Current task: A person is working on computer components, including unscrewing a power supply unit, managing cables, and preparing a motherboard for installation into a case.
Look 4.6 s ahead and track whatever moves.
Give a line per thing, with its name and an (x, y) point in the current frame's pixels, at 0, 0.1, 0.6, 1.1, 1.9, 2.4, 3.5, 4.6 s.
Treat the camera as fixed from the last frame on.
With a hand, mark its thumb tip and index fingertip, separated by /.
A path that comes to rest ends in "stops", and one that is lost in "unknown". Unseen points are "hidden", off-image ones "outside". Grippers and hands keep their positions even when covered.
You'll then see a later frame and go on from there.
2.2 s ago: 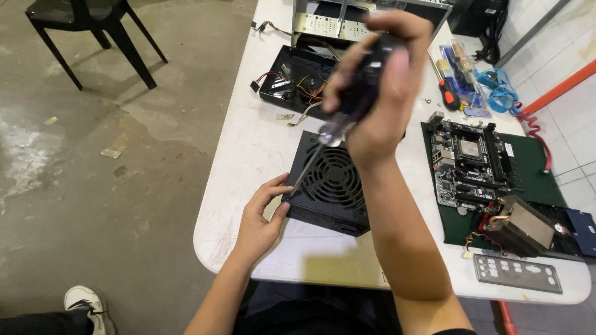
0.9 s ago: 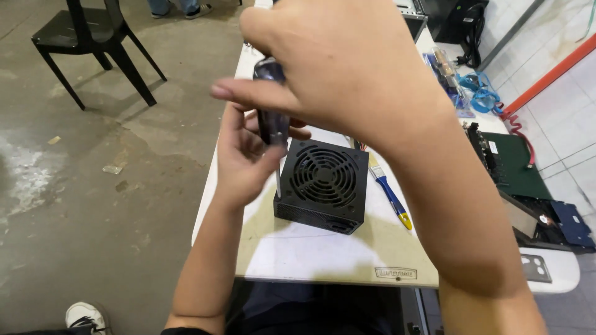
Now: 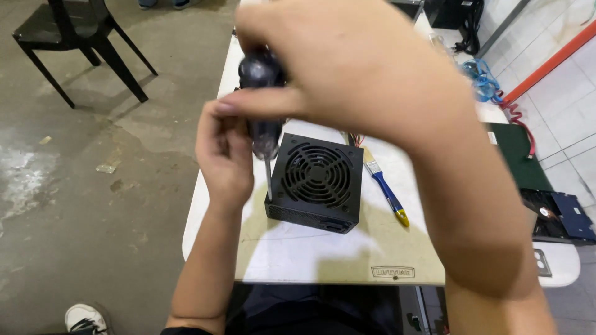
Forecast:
screwdriver with dark translucent handle: (264, 121) (260, 125) (262, 129) (279, 130) (281, 123) (317, 138) (272, 144) (284, 126)
black power supply unit with cables: (316, 181) (316, 181) (316, 181) (316, 181) (316, 181) (316, 181) (316, 181) (313, 193)
left hand: (251, 128)/(243, 112) (281, 141)/(246, 118) (279, 136)/(233, 97) (293, 150)/(257, 91) (269, 139)/(280, 105) (302, 161)/(308, 128) (275, 161)/(293, 136) (283, 210)/(283, 183)
right hand: (223, 98)/(278, 62) (203, 97)/(287, 69) (208, 93)/(280, 67) (230, 72)/(314, 82) (302, 106)/(270, 76) (317, 157)/(292, 122) (276, 84)/(265, 86) (251, 85)/(261, 92)

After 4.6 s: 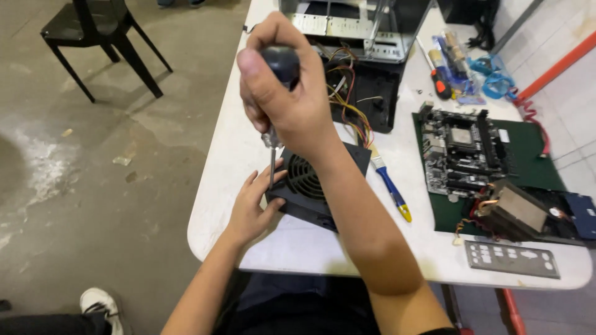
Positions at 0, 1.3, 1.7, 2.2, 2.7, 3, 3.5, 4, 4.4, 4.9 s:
screwdriver with dark translucent handle: (277, 107) (419, 148) (405, 160) (416, 172) (420, 180) stops
paintbrush with blue and yellow handle: (388, 183) (388, 183) (388, 183) (388, 183) (444, 169) (454, 46) (355, 50) (402, 36) (433, 96) (402, 132)
left hand: (284, 199)/(285, 173) (355, 93)/(323, 98) (357, 110)/(329, 90) (335, 49)/(333, 51) (316, 39)/(327, 43) (313, 34)/(330, 42) (312, 39)/(340, 48) (318, 40)/(329, 57) (333, 109)/(329, 93) (284, 242)/(278, 172)
right hand: (240, 61)/(253, 72) (389, 182)/(401, 159) (398, 195)/(392, 186) (390, 193)/(404, 192) (441, 188)/(453, 179) (422, 143)/(451, 102) (381, 68)/(370, 71) (442, 61)/(428, 69) (438, 87)/(446, 116) (389, 119)/(407, 127)

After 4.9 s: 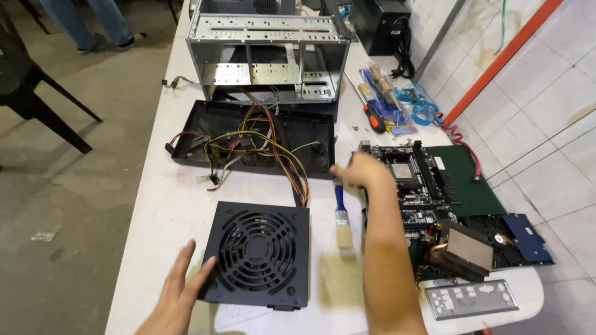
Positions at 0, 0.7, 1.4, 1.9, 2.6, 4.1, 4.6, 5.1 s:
black power supply unit with cables: (258, 253) (256, 252) (258, 257) (260, 261) (266, 259) (288, 270) (285, 271) (282, 266)
left hand: outside/(214, 256) (228, 301)/(220, 258) (208, 315)/(196, 259) (243, 219)/(177, 164) (217, 259)/(188, 228) (234, 287)/(234, 260) (230, 307)/(239, 280) (237, 289)/(237, 255)
right hand: (331, 167)/(351, 173) (284, 165)/(281, 158) (289, 165)/(282, 158) (295, 162)/(291, 155) (284, 154)/(293, 155) unknown

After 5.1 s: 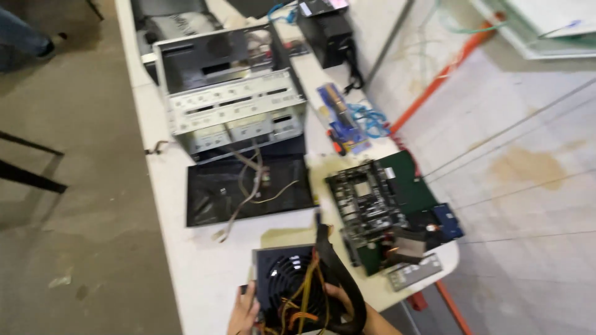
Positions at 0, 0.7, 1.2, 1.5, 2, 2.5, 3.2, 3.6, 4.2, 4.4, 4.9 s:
black power supply unit with cables: (291, 284) (399, 217) (419, 181) (437, 173) (429, 172) (442, 157) (442, 159) (440, 160) (431, 165) stops
left hand: (264, 307)/(257, 284) (349, 282)/(340, 259) (390, 179)/(376, 157) (427, 172)/(394, 139) (399, 129)/(389, 109) (390, 125)/(379, 113) (402, 119)/(393, 105) (451, 142)/(419, 125) (455, 160)/(417, 137) (458, 162)/(416, 138) (455, 161)/(411, 140)

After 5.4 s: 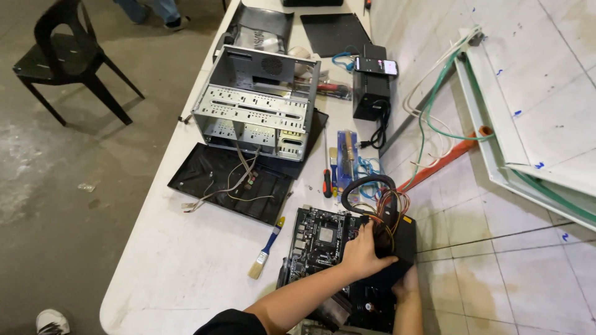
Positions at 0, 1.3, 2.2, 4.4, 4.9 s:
left hand: (397, 260)/(372, 221) (400, 282)/(380, 248) (394, 279)/(378, 240) (239, 214)/(245, 205) (233, 215)/(231, 206)
right hand: (413, 243)/(404, 231) (416, 254)/(414, 243) (416, 256)/(417, 245) unknown

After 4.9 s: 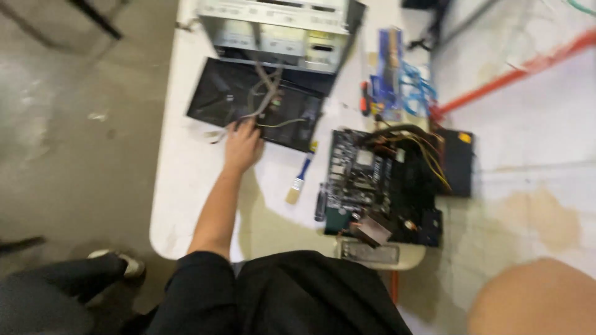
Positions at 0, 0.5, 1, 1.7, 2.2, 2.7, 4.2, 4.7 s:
open metal computer case: (277, 20) (277, 20) (277, 20) outside outside (259, 0) outside outside
black plastic case front panel: (256, 104) (256, 104) (256, 104) (256, 104) (256, 104) (253, 115) (248, 142) (253, 143)
left hand: (262, 138)/(259, 129) (237, 141)/(235, 119) (197, 105)/(192, 91) outside outside outside (212, 8)/(239, 3) (210, 17)/(241, 12)

